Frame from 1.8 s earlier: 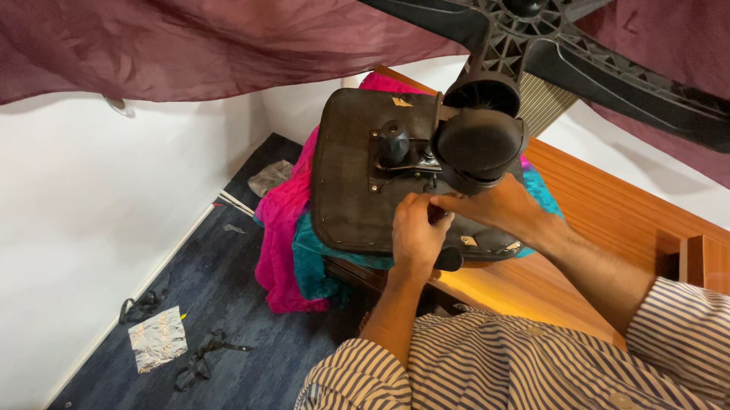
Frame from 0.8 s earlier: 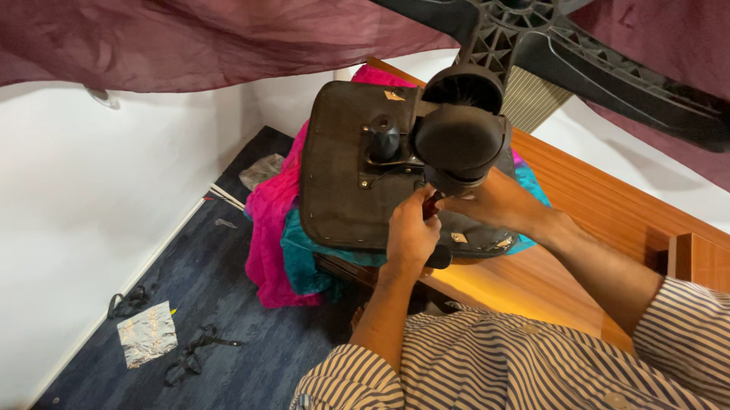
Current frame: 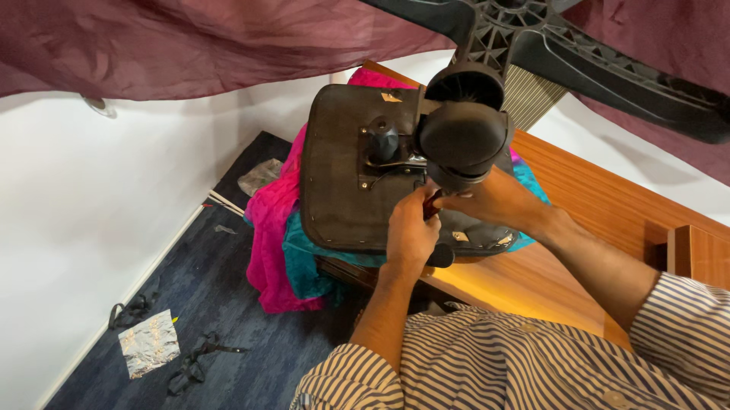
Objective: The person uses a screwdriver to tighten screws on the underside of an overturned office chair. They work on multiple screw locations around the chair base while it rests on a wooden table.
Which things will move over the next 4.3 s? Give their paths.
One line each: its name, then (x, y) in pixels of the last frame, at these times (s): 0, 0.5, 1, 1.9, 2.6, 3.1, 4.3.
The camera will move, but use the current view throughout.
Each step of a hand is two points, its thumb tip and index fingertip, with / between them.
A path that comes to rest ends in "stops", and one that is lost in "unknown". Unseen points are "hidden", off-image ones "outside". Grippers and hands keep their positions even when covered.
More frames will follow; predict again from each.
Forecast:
right hand: (437, 207)/(431, 188) (432, 201)/(446, 193) (442, 206)/(438, 187) (435, 198)/(441, 187) (432, 206)/(432, 183) (438, 209)/(427, 197) (435, 212)/(424, 200)

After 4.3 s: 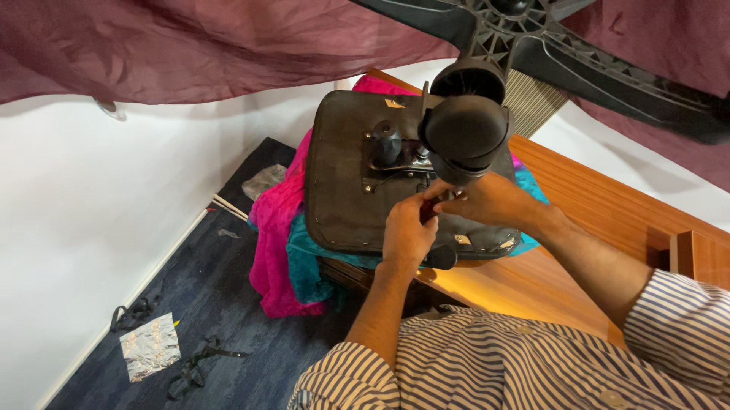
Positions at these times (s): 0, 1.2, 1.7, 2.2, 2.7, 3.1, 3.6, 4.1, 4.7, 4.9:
right hand: (436, 213)/(425, 202) (436, 207)/(425, 193) (440, 202)/(435, 193) (427, 200)/(446, 198) (442, 207)/(439, 193) (439, 200)/(442, 185) (435, 200)/(444, 192) (442, 207)/(431, 198) (439, 202)/(460, 201) (436, 208)/(427, 178)

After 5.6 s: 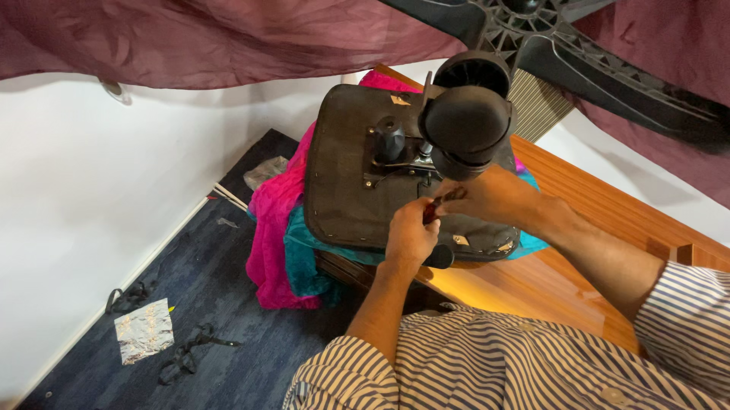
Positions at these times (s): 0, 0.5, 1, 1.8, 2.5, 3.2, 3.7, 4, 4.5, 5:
left hand: (438, 221)/(435, 206) (420, 233)/(416, 225) (421, 242)/(413, 226) (426, 233)/(424, 225) (443, 221)/(427, 217) (441, 219)/(428, 209) stops
right hand: (442, 212)/(436, 202) (436, 204)/(452, 208) (435, 220)/(438, 209) (428, 221)/(432, 202) (424, 209)/(452, 221) (437, 216)/(444, 209) (430, 212)/(431, 198) (438, 213)/(438, 191) (425, 205)/(459, 214) (438, 214)/(441, 199)

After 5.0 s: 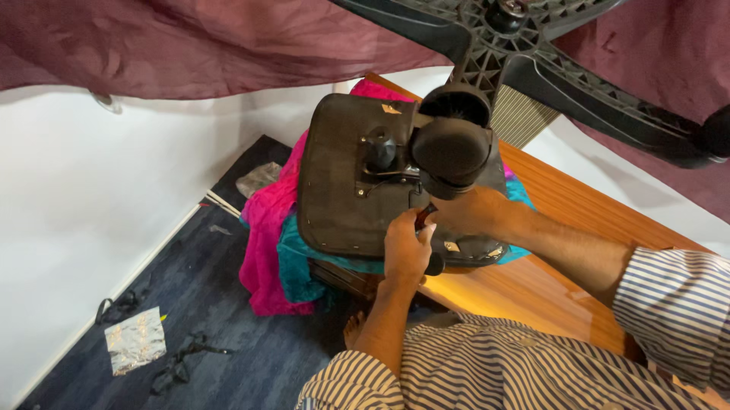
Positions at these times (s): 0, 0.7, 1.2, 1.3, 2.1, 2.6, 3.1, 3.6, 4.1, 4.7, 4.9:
screwdriver with dark red handle: (424, 216) (408, 219) (414, 217) (418, 219) (413, 221) (420, 218) (413, 220) (413, 222) (406, 221) (412, 218) (437, 212)
left hand: (431, 226)/(423, 215) (424, 223)/(407, 219) (420, 226)/(406, 211) (423, 230)/(407, 221) (425, 224)/(408, 215) (430, 223)/(420, 210) (423, 230)/(409, 216) (422, 225)/(413, 209) (417, 223)/(406, 215) (415, 226)/(408, 208) (441, 222)/(431, 202)
right hand: (431, 222)/(433, 206) (412, 224)/(428, 212) (421, 220)/(410, 208) (415, 238)/(406, 221) (415, 217)/(414, 204) (426, 225)/(411, 210) (421, 227)/(405, 209) (423, 221)/(404, 212) (413, 227)/(404, 207) (413, 235)/(397, 207) (441, 223)/(428, 203)

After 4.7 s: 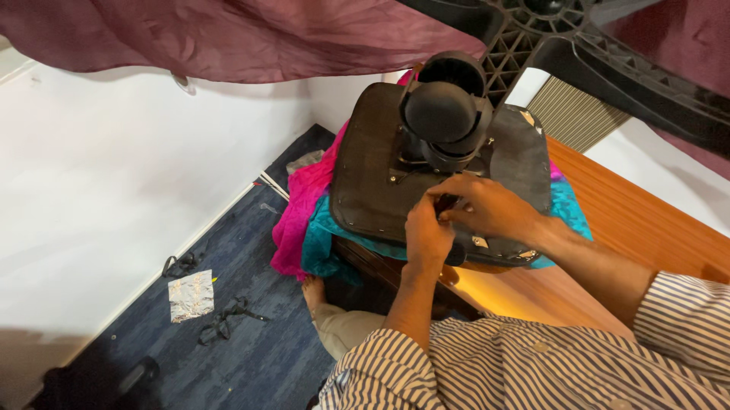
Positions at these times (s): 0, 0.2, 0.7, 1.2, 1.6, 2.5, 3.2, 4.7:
screwdriver with dark red handle: (445, 204) (471, 199) (517, 231) (516, 227) (520, 226) (521, 222) (514, 218) (507, 217)
left hand: (449, 213)/(443, 194) (475, 210)/(467, 189) (495, 254)/(488, 243) (491, 241)/(488, 236) (485, 240)/(482, 238) (493, 240)/(482, 241) (480, 237)/(481, 240) (477, 234)/(477, 238)
right hand: (443, 220)/(430, 191) (473, 210)/(462, 189) (521, 239)/(518, 219) (514, 236)/(516, 219) (516, 233)/(519, 217) (513, 222)/(525, 214) (515, 212)/(520, 207) (511, 213)/(511, 194)

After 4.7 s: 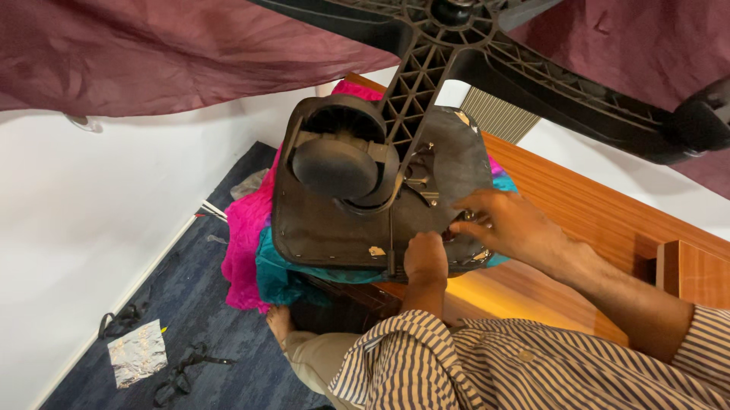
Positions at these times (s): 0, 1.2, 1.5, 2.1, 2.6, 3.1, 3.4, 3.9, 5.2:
screwdriver with dark red handle: (457, 225) (457, 227) (458, 224) (451, 232) (446, 238) (455, 221) (454, 225) (458, 224) (462, 227)
right hand: (456, 229)/(455, 208) (480, 234)/(453, 217) (463, 230)/(465, 212) (450, 230)/(468, 246) (455, 243)/(473, 236) (454, 230)/(455, 214) (463, 230)/(456, 220) (454, 227)/(459, 209) (472, 234)/(454, 216)

